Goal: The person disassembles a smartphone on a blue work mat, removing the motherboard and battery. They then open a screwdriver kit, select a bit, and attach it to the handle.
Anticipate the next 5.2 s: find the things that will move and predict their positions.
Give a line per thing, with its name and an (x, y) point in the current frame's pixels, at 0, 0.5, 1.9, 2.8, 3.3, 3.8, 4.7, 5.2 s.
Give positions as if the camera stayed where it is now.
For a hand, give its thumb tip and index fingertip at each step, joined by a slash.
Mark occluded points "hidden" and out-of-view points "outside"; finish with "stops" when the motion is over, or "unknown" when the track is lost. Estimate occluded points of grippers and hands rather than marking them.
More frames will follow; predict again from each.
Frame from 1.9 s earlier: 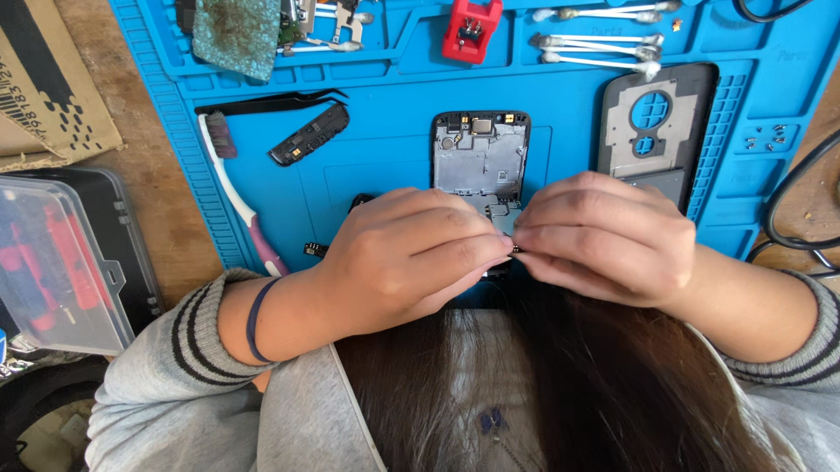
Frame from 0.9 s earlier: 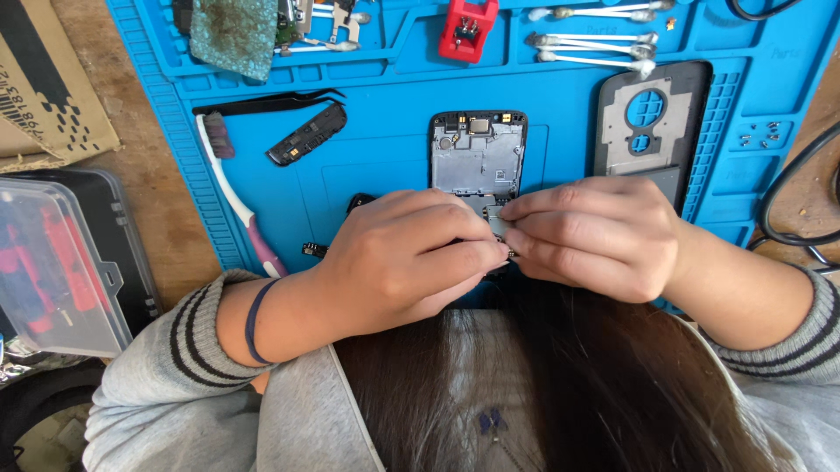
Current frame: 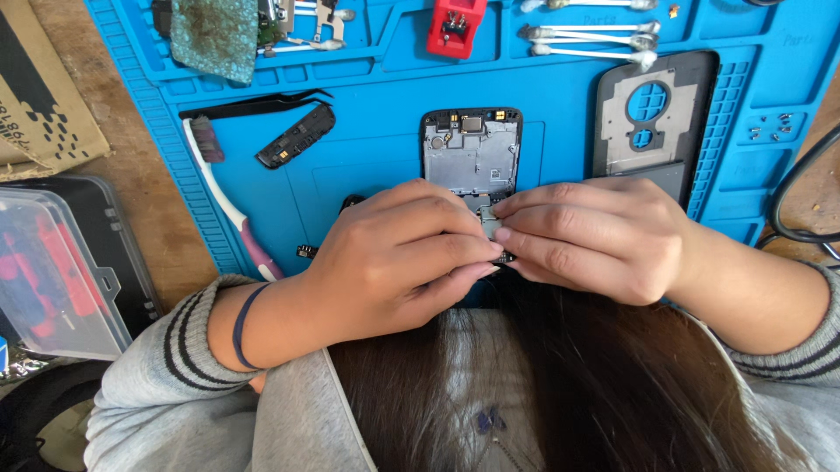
phone motherboard: (500, 257) (499, 257) (463, 254) (442, 240) (454, 236) (479, 244) (468, 243) (468, 243)
left hand: (490, 261)/(489, 255) (483, 265)/(489, 260) (479, 233)/(478, 218) (495, 244)/(487, 246) (484, 240)/(478, 226) (473, 237)/(485, 241) (491, 245)/(493, 238) (491, 240)/(492, 233)
right hand: (509, 259)/(502, 235) (506, 261)/(501, 238) (518, 263)/(499, 247) (512, 259)/(494, 245) (514, 251)/(500, 239) (512, 259)/(578, 256) (509, 259)/(567, 258) (511, 260)/(566, 260)

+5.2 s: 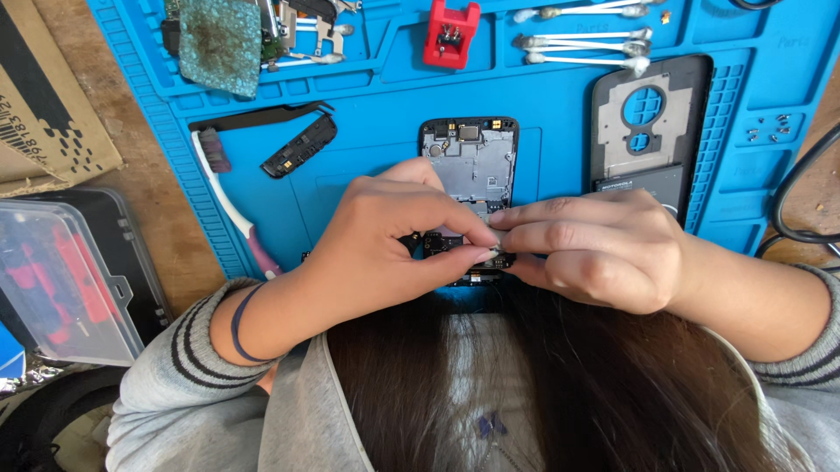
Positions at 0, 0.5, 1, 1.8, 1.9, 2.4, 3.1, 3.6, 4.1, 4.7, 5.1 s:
phone motherboard: (467, 252) (466, 251) (463, 252) (464, 256) (464, 257) (492, 266) (499, 262) (486, 222) (475, 184) (468, 178) (468, 176)
left hand: (490, 248)/(491, 242) (486, 246)/(493, 245) (488, 246)/(488, 247) (497, 271)/(493, 248) (495, 266)/(489, 253) (492, 255)/(496, 252) (486, 258)/(498, 260) (495, 250)/(487, 265) (474, 214)/(470, 156) (440, 195)/(452, 128) (435, 192)/(444, 133)
right hand: (510, 268)/(564, 268) (504, 266)/(567, 269) (509, 270)/(547, 271) (514, 274)/(538, 279) (514, 272)/(533, 275) (522, 283)/(526, 271) (510, 256)/(507, 231) (500, 247)/(507, 239) (510, 189)/(517, 149) (492, 218)/(498, 144) (490, 212)/(496, 143)

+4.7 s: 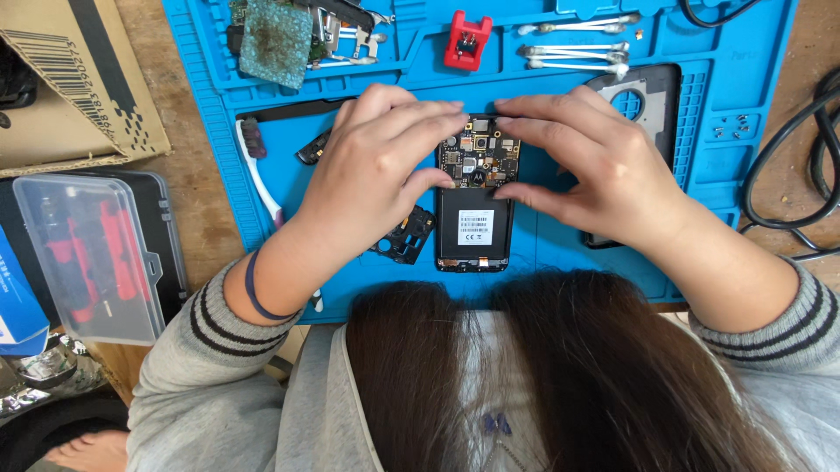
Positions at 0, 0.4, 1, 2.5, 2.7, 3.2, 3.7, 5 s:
phone motherboard: (478, 153) (478, 152) (477, 155) (484, 130) stops
small charging port board: hidden hidden hidden (349, 267) (347, 262) (337, 258) (341, 260) (530, 356)
left hand: (450, 181)/(463, 118) (445, 179)/(456, 122) (439, 173)/(448, 128) (332, 256)/(312, 239) (328, 257)/(322, 236) (321, 228)/(301, 230) (327, 231)/(312, 232) (497, 322)/(514, 325)
right hand: (497, 194)/(503, 126) (496, 190)/(501, 126) (497, 190)/(495, 111) (506, 278)/(495, 241) (519, 255)/(515, 220) (562, 251)/(575, 244) (524, 317)/(531, 315) (526, 324)/(527, 333)

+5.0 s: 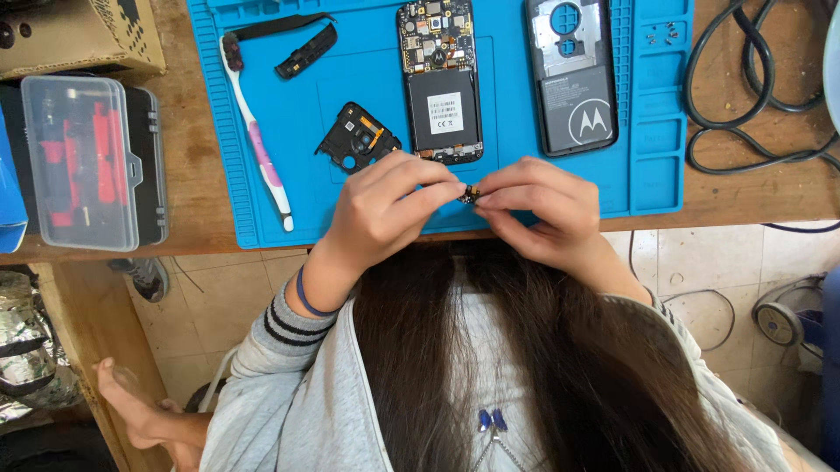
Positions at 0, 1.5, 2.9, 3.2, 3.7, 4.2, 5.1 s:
small charging port board: (469, 194) (456, 170) (448, 156) (450, 155) (452, 153) stops
left hand: (443, 181)/(461, 189) (427, 169)/(425, 165) (428, 157)/(427, 150) (427, 156)/(428, 151) (426, 154)/(432, 160) (425, 154)/(434, 158) (449, 169)/(445, 161)
right hand: (477, 203)/(476, 205) (475, 168)/(474, 171) (467, 152)/(470, 154) (471, 155)/(473, 160) (476, 149)/(472, 155) (473, 161)/(467, 160) (469, 162)/(475, 165)

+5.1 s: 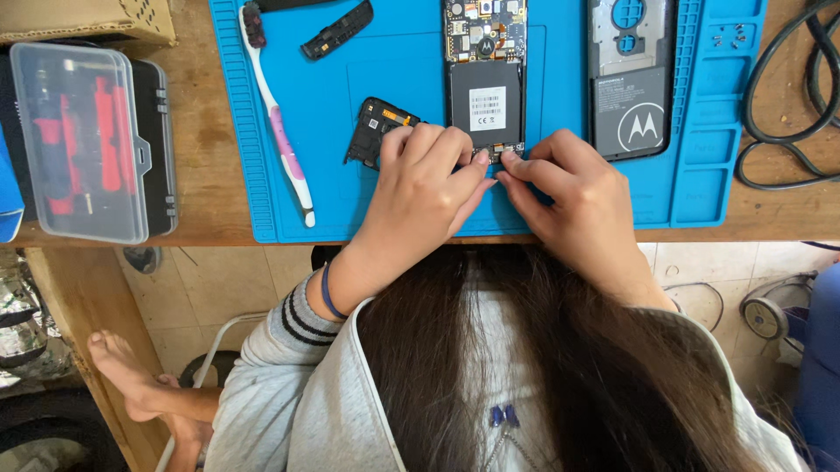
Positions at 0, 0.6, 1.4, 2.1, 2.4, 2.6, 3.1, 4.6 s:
small charging port board: (493, 153) (488, 154) (477, 159) (479, 160) (486, 162) (488, 160) (474, 196) (474, 196)
black plastic motherboard cover: (381, 131) (381, 131) (381, 131) (381, 131) (381, 131) (381, 131) (387, 137) (345, 123)
left hand: (484, 172)/(481, 163) (482, 171)/(479, 163) (471, 177)/(471, 167) (469, 181)/(473, 165) (462, 162)/(468, 161) (473, 169)/(468, 172) (408, 167)/(361, 94) (465, 184)/(432, 85)
right hand: (506, 166)/(512, 169) (508, 167)/(499, 158) (499, 179)/(502, 177) (504, 176)/(508, 177) (544, 181)/(529, 157) (520, 187)/(506, 160) (503, 186)/(523, 134) (490, 177)/(505, 113)

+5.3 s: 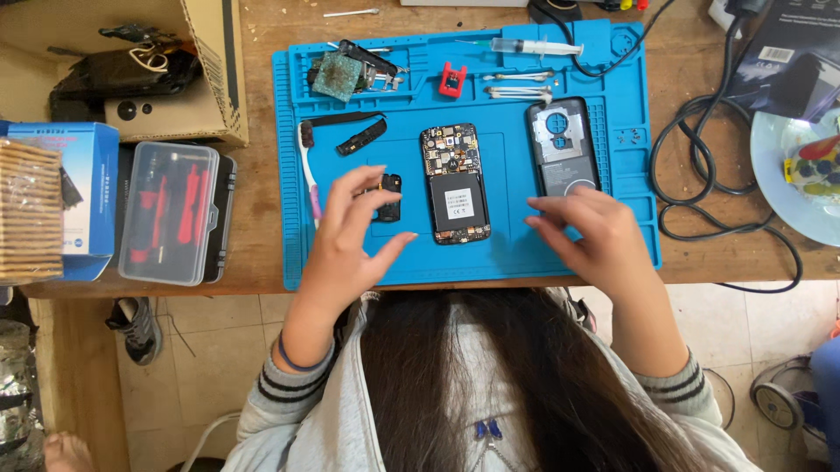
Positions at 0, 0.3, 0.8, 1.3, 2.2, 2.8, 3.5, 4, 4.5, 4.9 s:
clear screwdriver kit case: (169, 214) (169, 214) (200, 224) (172, 248) (594, 182) (558, 132) (541, 121) (536, 167) (557, 166) (556, 165)
left hand: (409, 234)/(399, 197) (309, 235)/(254, 250) (285, 257)/(200, 230) (250, 263)/(147, 267) (518, 270)/(530, 218) (481, 239)/(481, 207) (475, 242)/(478, 209) (508, 263)/(510, 179) (530, 261)/(529, 177) (530, 258)/(523, 178)
right hand: (534, 219)/(529, 205) (487, 239)/(487, 233) (335, 372)/(329, 367) (313, 379)/(310, 373) (611, 199)/(630, 148) (586, 144)/(572, 98) (557, 134)/(582, 86) (558, 185)/(579, 149) (569, 176)/(593, 187) (562, 172)/(593, 176)

